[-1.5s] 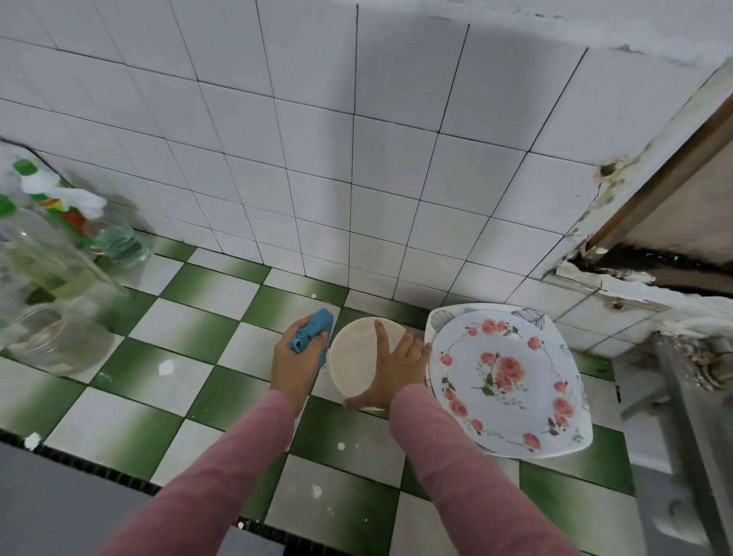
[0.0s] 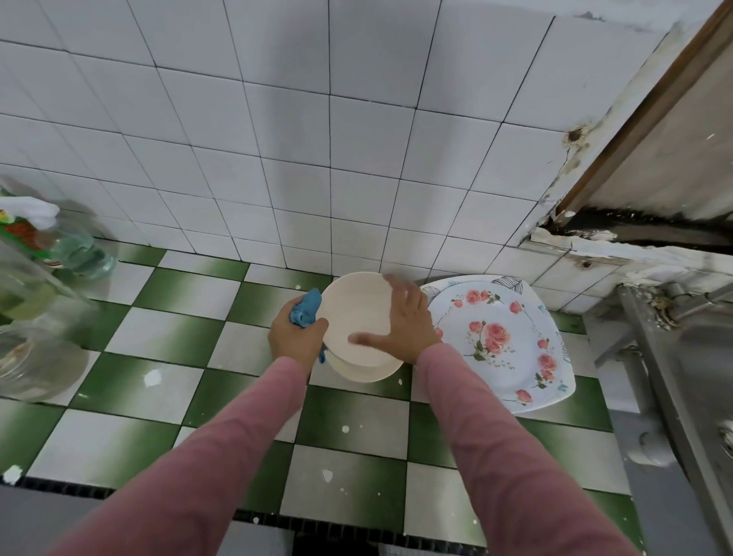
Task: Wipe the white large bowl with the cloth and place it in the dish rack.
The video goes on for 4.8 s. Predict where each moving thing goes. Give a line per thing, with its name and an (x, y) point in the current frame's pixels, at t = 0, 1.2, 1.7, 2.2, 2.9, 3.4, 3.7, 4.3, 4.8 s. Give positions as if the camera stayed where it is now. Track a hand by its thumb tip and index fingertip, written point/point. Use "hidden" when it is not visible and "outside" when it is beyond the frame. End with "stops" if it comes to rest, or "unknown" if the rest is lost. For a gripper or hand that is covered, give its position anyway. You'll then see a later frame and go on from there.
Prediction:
blue cloth: (306, 310) (319, 314) (322, 310) (322, 311) (314, 287) (374, 263) (420, 296) (425, 292) (394, 216)
large white bowl: (362, 318) (419, 292) (420, 296) (413, 291) (400, 271) (376, 262) (410, 249) (407, 258) (397, 256)
left hand: (323, 322)/(306, 300) (331, 319)/(320, 302) (333, 315)/(324, 303) (333, 315)/(323, 302) (326, 283)/(309, 265) (383, 296)/(389, 251) (456, 303)/(445, 300) (418, 317)/(412, 310) (402, 268)/(405, 210)
right hand: (352, 335)/(388, 276) (454, 320)/(465, 298) (451, 327)/(471, 299) (439, 326)/(461, 293) (421, 310)/(455, 268) (430, 264)/(426, 252) (466, 259)/(460, 248) (477, 268)/(449, 266) (475, 250)/(444, 247)

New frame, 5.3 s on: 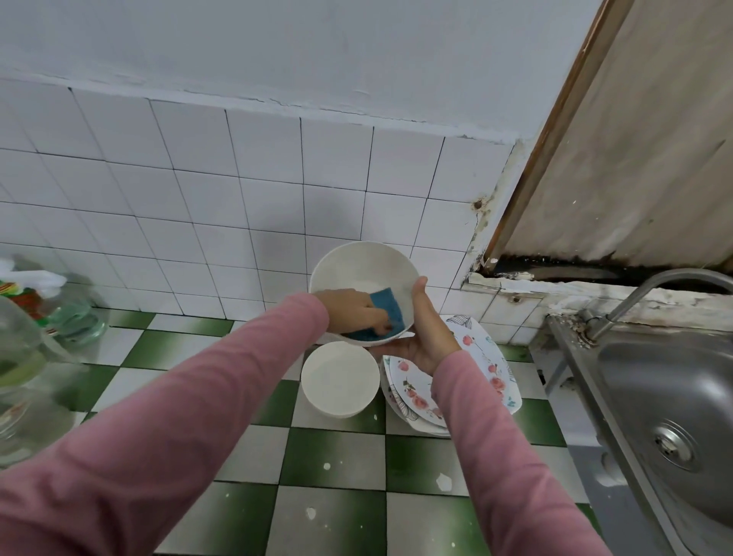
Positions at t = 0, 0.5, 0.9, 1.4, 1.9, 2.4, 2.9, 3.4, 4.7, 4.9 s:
blue cloth: (381, 314) (338, 267) (362, 322) (371, 335) (373, 313) (334, 286) (326, 268) (400, 267) (388, 277) (394, 259)
large white bowl: (364, 292) (360, 298) (347, 309) (361, 307) (367, 308) (396, 297) (412, 298) (388, 322) (393, 317) (388, 311)
left hand: (387, 339)/(364, 339) (357, 314)/(358, 276) (359, 337)/(365, 336) (380, 368)/(372, 319) (381, 354)/(375, 329) (383, 306)/(378, 279) (341, 270)/(347, 284) (391, 263)/(409, 257) (394, 290)/(405, 266) (375, 251)/(396, 249)
right hand: (419, 276)/(389, 290) (409, 282)/(387, 292) (401, 293)/(380, 304) (415, 296)/(402, 298) (432, 298)/(393, 313) (417, 331)/(399, 319) (453, 274)/(441, 268) (408, 280)/(388, 289) (419, 277)/(397, 269) (423, 282)/(406, 280)

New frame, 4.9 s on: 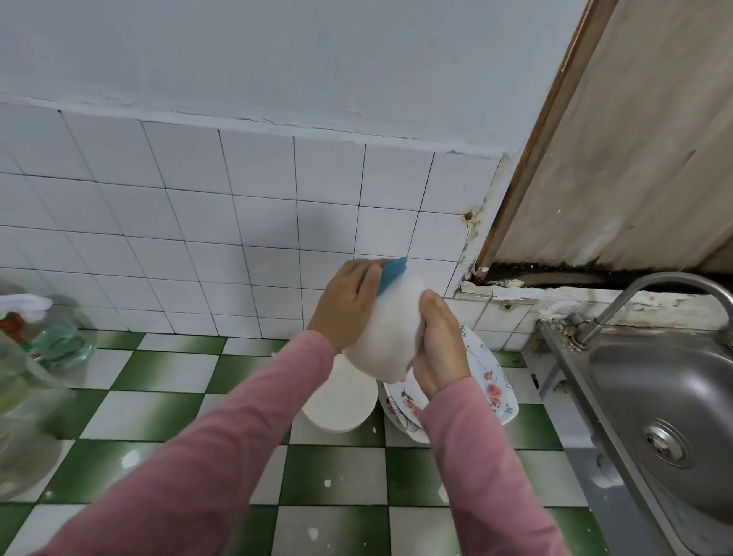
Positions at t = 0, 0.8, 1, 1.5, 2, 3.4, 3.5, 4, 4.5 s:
blue cloth: (391, 273) (380, 307) (371, 304) (320, 295) (334, 315) outside outside outside outside
large white bowl: (387, 324) (405, 315) (395, 319) (380, 326) (407, 355) outside outside outside outside
left hand: (372, 265)/(393, 263) (402, 352)/(388, 290) (378, 321)/(377, 285) (339, 296)/(334, 296) (354, 315)/(347, 313) outside outside outside outside
right hand: (420, 295)/(404, 293) (438, 306)/(431, 296) (428, 306)/(419, 300) (416, 313)/(426, 317) (454, 340)/(447, 344) unknown

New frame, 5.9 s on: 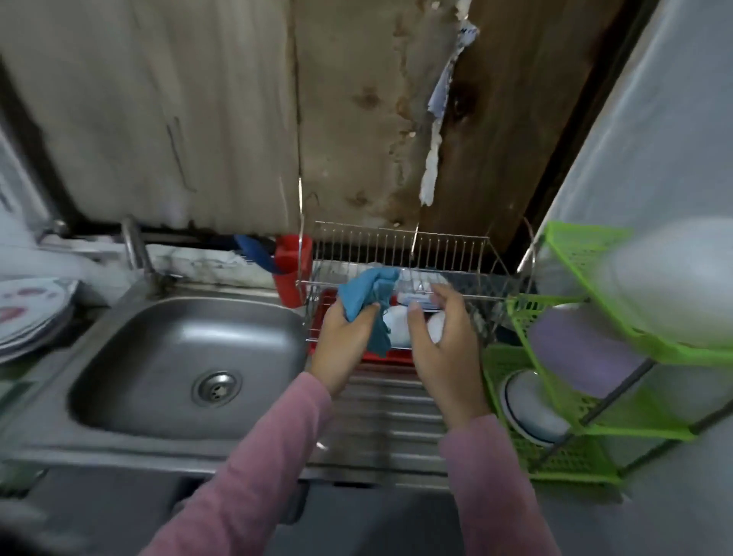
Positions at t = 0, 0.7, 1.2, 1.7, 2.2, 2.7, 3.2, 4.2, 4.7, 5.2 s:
blue cloth: (370, 299) outside outside outside outside outside outside outside (25, 303) (54, 313)
large white bowl: outside outside outside outside outside outside outside (8, 276) (109, 335) (109, 349)
left hand: (376, 304)/(379, 286) outside outside outside outside outside outside outside (21, 309)/(29, 302) (45, 320)/(63, 315)
right hand: (413, 302)/(425, 286) outside outside outside outside outside outside outside/(23, 297) (89, 378)/(122, 354) (89, 390)/(135, 361)

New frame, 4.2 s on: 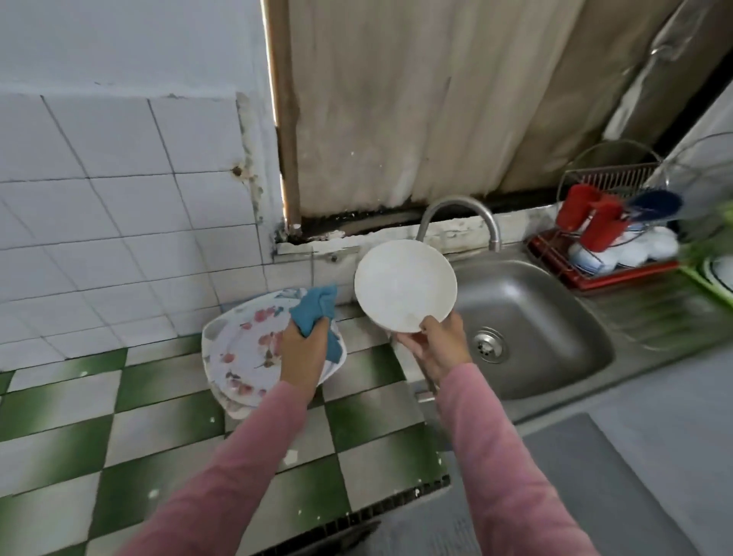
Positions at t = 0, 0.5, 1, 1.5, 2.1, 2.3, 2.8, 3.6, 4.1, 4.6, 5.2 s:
blue cloth: (316, 314) (470, 303) (480, 306) (475, 307) (463, 313) (451, 312) (340, 308) (288, 331) (226, 299) (262, 350) (250, 314)
large white bowl: (405, 285) (546, 309) (540, 323) (542, 307) (530, 304) (521, 305) (424, 307) (265, 303) (234, 310) (256, 316) (269, 302)
left hand: (324, 316)/(318, 308) (476, 309)/(470, 301) (486, 314)/(479, 307) (481, 314)/(475, 303) (469, 320)/(468, 310) (458, 320)/(456, 309) (352, 315)/(335, 301) (294, 341)/(284, 361) (252, 318)/(229, 278) (272, 335)/(256, 337) (289, 339)/(265, 307)
right hand: (416, 327)/(432, 302) (563, 348)/(584, 320) (562, 358)/(582, 323) (557, 349)/(581, 320) (550, 346)/(573, 310) (536, 337)/(570, 309) (433, 340)/(448, 320) (309, 282)/(306, 284) (278, 282)/(274, 290) (307, 282)/(294, 291) (317, 272)/(305, 281)

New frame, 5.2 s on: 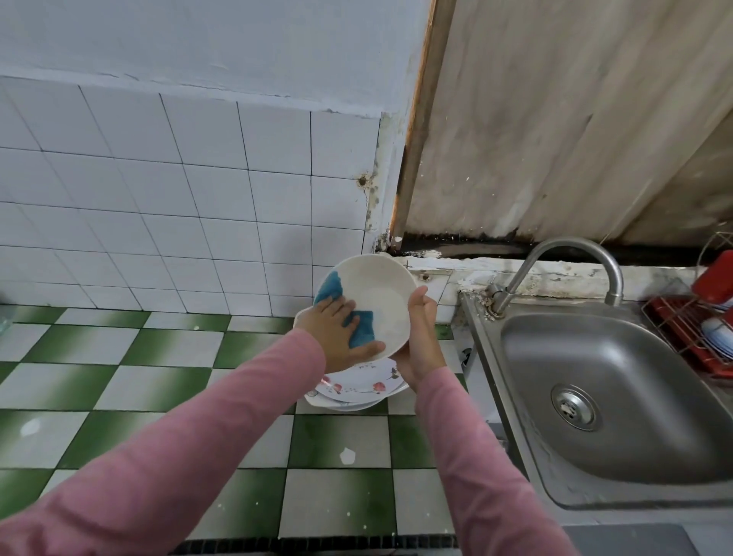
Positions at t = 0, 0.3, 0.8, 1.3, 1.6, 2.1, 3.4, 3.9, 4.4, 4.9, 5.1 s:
blue cloth: (347, 312) (374, 343) (371, 301) (351, 301) (363, 329) (370, 329) (332, 349) (368, 285) (388, 274) (337, 294) (357, 267)
large white bowl: (366, 305) (368, 310) (343, 309) (346, 317) (362, 313) (365, 313) (377, 306) (382, 307) (386, 327) (394, 279) (397, 283)
left hand: (378, 343)/(359, 308) (406, 343)/(396, 340) (410, 303)/(386, 276) (368, 309)/(360, 259) (367, 322)/(355, 279) (368, 335)/(382, 304) (341, 316)/(348, 319) (383, 299)/(379, 268) (392, 286)/(399, 263) (335, 280)/(344, 285) (366, 284)/(365, 256)
right hand: (422, 287)/(403, 292) (423, 289)/(403, 294) (404, 284)/(374, 284) (401, 287)/(375, 300) (417, 290)/(399, 301) (418, 291)/(402, 302) (421, 317)/(405, 305) (394, 281)/(380, 283) (403, 284)/(385, 298) (443, 279)/(430, 264) (431, 277)/(419, 267)

